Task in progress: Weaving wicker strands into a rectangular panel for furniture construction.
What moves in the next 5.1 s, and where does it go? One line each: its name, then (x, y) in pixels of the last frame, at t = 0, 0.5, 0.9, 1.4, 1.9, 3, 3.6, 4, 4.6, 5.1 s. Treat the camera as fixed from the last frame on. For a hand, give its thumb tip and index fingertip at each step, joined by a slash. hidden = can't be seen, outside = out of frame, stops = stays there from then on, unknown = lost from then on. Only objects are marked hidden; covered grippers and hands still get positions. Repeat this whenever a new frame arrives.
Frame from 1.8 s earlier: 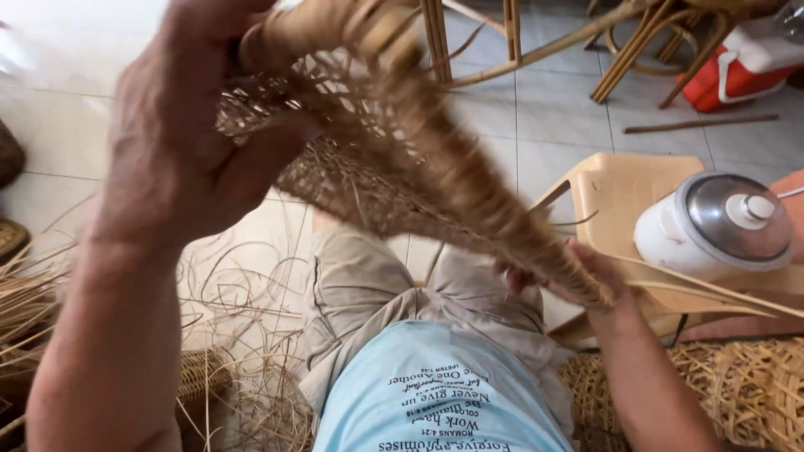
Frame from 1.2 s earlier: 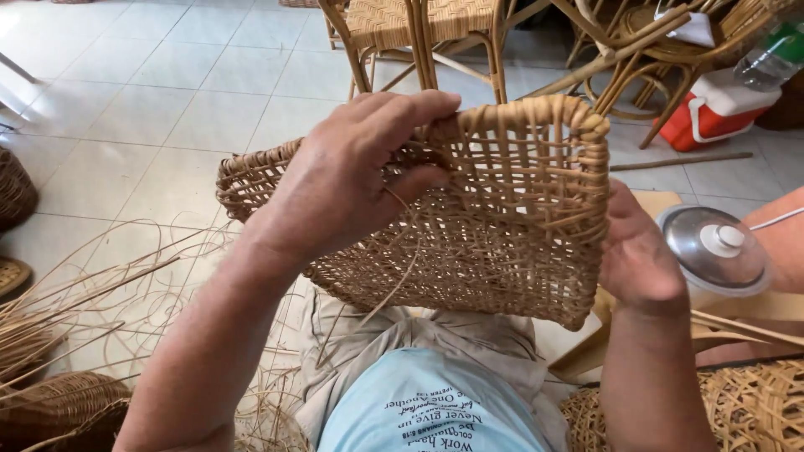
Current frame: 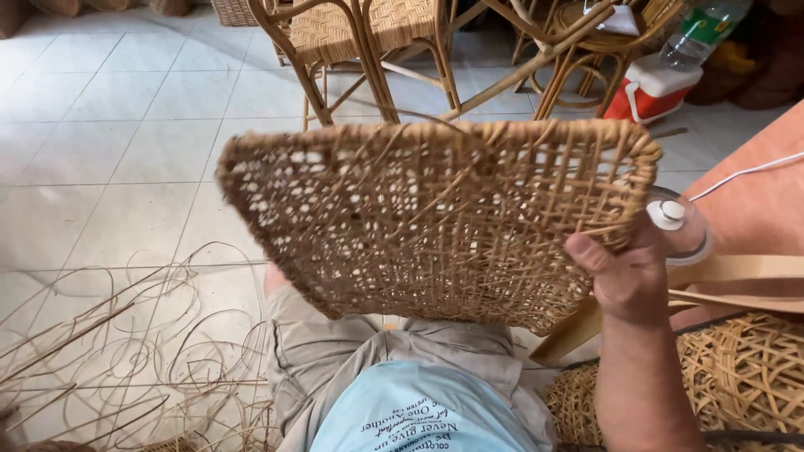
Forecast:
rectangular woven wicker panel: (433, 220) (413, 237) (396, 245) (392, 241) (397, 237) (354, 281) (373, 304) (368, 287) (367, 284) (363, 283)
long thin wicker strand: (136, 270) (26, 260) (99, 97) (124, 99) (138, 78) (358, 407) (358, 407) (358, 407) (295, 348) (316, 306)
right hand: (574, 237)/(581, 190) (536, 260)/(544, 203) (537, 221)/(529, 149) (538, 188)/(523, 161) (548, 194)/(535, 145) (535, 217)/(478, 179) (472, 276)/(461, 248) (468, 272)/(458, 245) (466, 281)/(451, 248) (461, 287)/(447, 250)

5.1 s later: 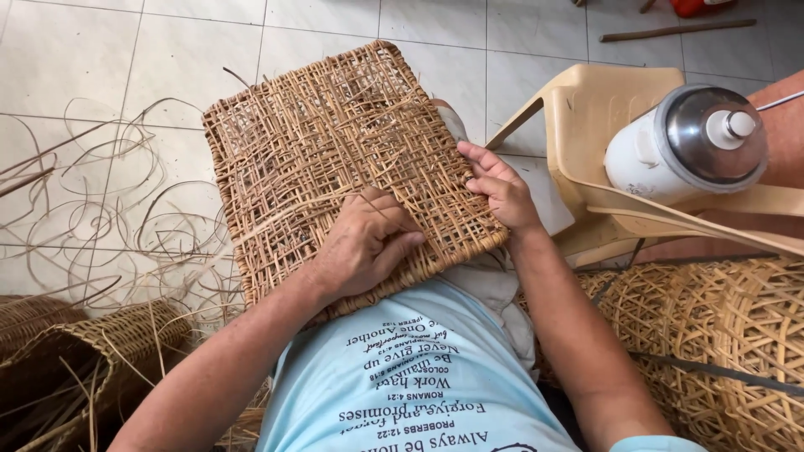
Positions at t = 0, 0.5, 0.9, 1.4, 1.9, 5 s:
rectangular woven wicker panel: (349, 176) (345, 172) (346, 173) (333, 163) (327, 160) (327, 185)
long thin wicker strand: (276, 220) (303, 240) (274, 166) (273, 197) (277, 172) (204, 2)
left hand: (422, 240)/(415, 237) (430, 258)/(414, 257) (415, 235)/(397, 240) (399, 222)/(390, 222) (393, 209)/(382, 212) (295, 21)/(283, 21)
right hand: (468, 193)/(458, 145) (466, 188)/(457, 144) (463, 188)/(453, 144) (459, 180)/(447, 145) (406, 252)/(415, 192) (769, 234)/(767, 216)

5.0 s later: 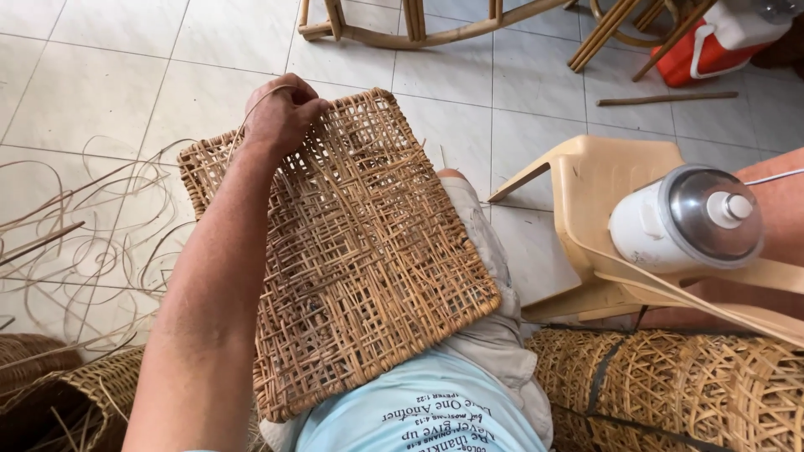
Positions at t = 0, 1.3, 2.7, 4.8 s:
rectangular woven wicker panel: (345, 251) (328, 259) stops
long thin wicker strand: (258, 104) (156, 159) (195, 223) outside
red-handled scissors: hidden (329, 227) (354, 276) hidden
left hand: (328, 106)/(317, 104) (279, 121)/(289, 153) (322, 210)/(329, 232) unknown
right hand: (775, 343)/(771, 325) (318, 260)/(328, 265) (344, 305)/(367, 317) (489, 381)/(493, 326)

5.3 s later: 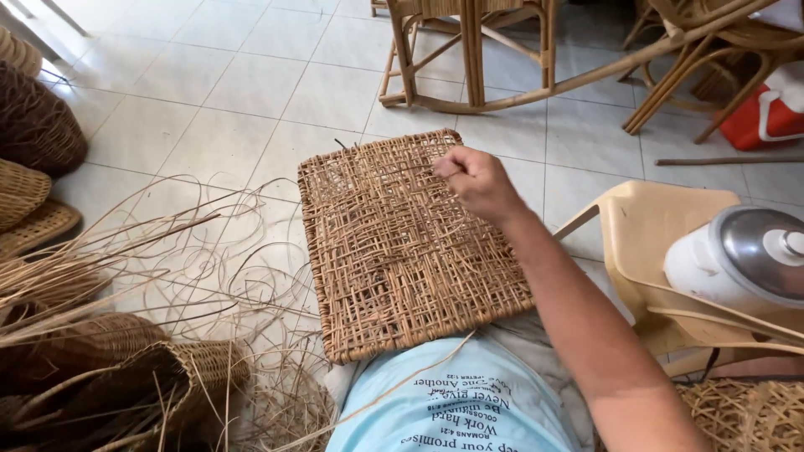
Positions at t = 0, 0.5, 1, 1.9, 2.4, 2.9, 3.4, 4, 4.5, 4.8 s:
rectangular woven wicker panel: (408, 245) (408, 245) (408, 245) (408, 245) (408, 245) (409, 229) (409, 230) (408, 220) (413, 223) (413, 226)
long thin wicker strand: (383, 397) (383, 397) (383, 397) (383, 397) (383, 397) (383, 397) (431, 384) (413, 301) (407, 293) (401, 291)
right hand: (432, 170)/(439, 183) (400, 272)/(427, 279) (412, 318)/(420, 329) (485, 285)/(470, 274) (503, 294)/(496, 281) (541, 282)/(532, 264) (514, 283)/(515, 257) (500, 287)/(492, 269) (491, 300)/(511, 237) (485, 309)/(480, 285)

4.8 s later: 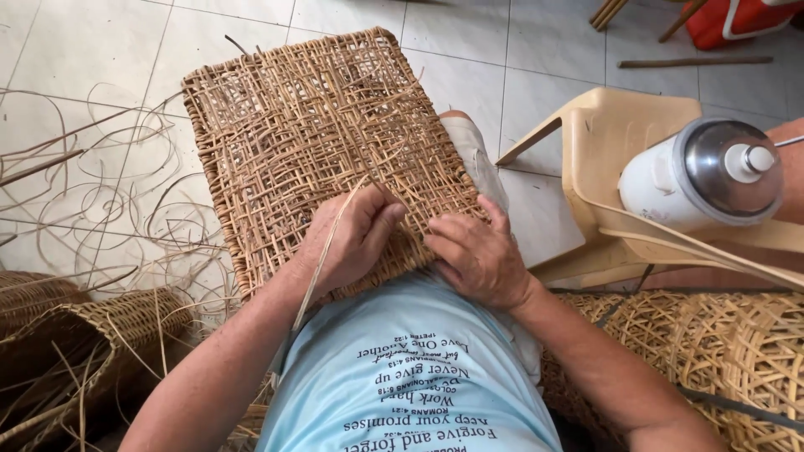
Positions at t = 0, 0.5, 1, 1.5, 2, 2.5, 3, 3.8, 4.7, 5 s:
rectangular woven wicker panel: (337, 163) (335, 164) (297, 145) (330, 65) (388, 80) (397, 85) (389, 92) (318, 259) (314, 194) (303, 184)
long thin wicker strand: (324, 251) (314, 232) (413, 83) outside outside outside outside outside (256, 199) (232, 211)
left hand: (401, 208)/(397, 213) (393, 189)/(387, 201) (68, 85)/(85, 66) (265, 42)/outside outside outside outside (375, 189)/(342, 228) (361, 219)/(363, 218) (359, 220)/(357, 220)
right hand: (430, 258)/(422, 234) (424, 259)/(420, 234) (412, 191)/(416, 179) (377, 72)/(451, 52) (508, 7)/outside (510, 66)/(642, 8) (565, 45)/outside (438, 245)/(452, 236) (422, 237)/(404, 237) (429, 251)/(398, 232)

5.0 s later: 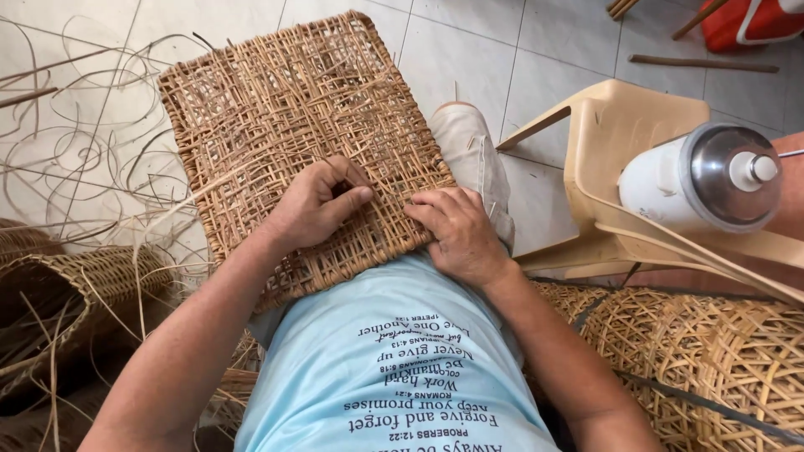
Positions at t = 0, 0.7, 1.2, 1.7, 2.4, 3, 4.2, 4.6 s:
rectangular woven wicker panel: (308, 153) (301, 153) (292, 158) (298, 161) stops
long thin wicker strand: (232, 176) (355, 185) (269, 128) (487, 103) (468, 93) (478, 270) (459, 297) (459, 301)
left hand: (368, 197)/(365, 197) (380, 212)/(369, 195) (405, 254)/(351, 166) (405, 245)/(353, 166) (405, 246)/(358, 167) (404, 251)/(370, 181) (401, 248)/(374, 218) (400, 246)/(376, 218)
right hand: (435, 235)/(406, 213) (370, 210)/(374, 213) (371, 190)/(378, 196) (498, 89)/(506, 81) (487, 29)/(487, 30) (434, 201)/(420, 199) (410, 248)/(403, 248) (409, 247)/(400, 247)

